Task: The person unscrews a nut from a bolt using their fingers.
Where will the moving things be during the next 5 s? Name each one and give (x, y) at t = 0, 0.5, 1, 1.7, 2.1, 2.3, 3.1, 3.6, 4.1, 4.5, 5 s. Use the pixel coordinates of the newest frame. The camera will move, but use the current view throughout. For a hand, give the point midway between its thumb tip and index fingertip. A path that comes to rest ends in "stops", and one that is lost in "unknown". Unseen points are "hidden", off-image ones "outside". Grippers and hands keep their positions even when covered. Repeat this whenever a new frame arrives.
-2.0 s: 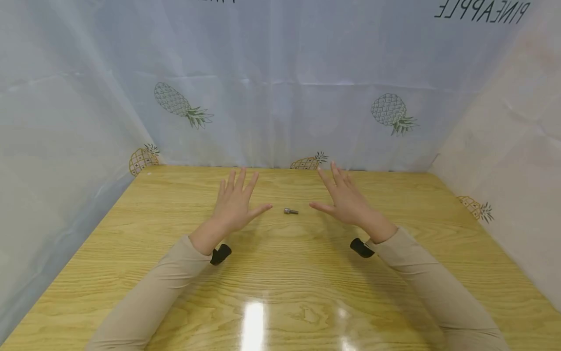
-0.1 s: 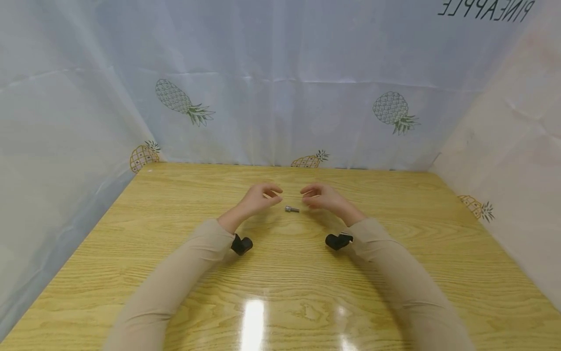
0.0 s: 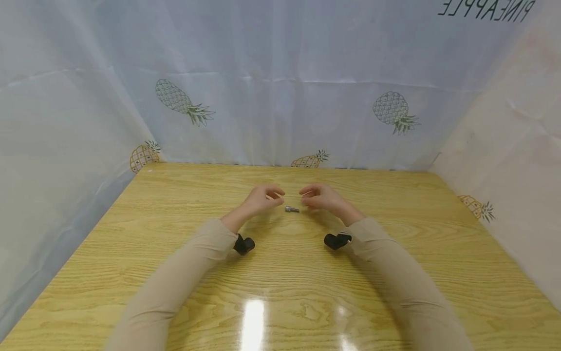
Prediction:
silver metal bolt: (292, 209) (292, 209) (292, 209) (291, 210) (291, 210) (291, 209) (291, 204) (292, 199) stops
small silver nut: (291, 209) (291, 209) (291, 209) (291, 210) (290, 210) (290, 209) (290, 204) (290, 199) stops
left hand: (283, 198) (288, 205) (289, 209) (288, 212) (287, 213) (286, 211) (288, 205) (288, 199) stops
right hand: (300, 198) (298, 204) (297, 209) (296, 213) (295, 214) (295, 213) (296, 206) (297, 201) (297, 197) (290, 198) (291, 200)

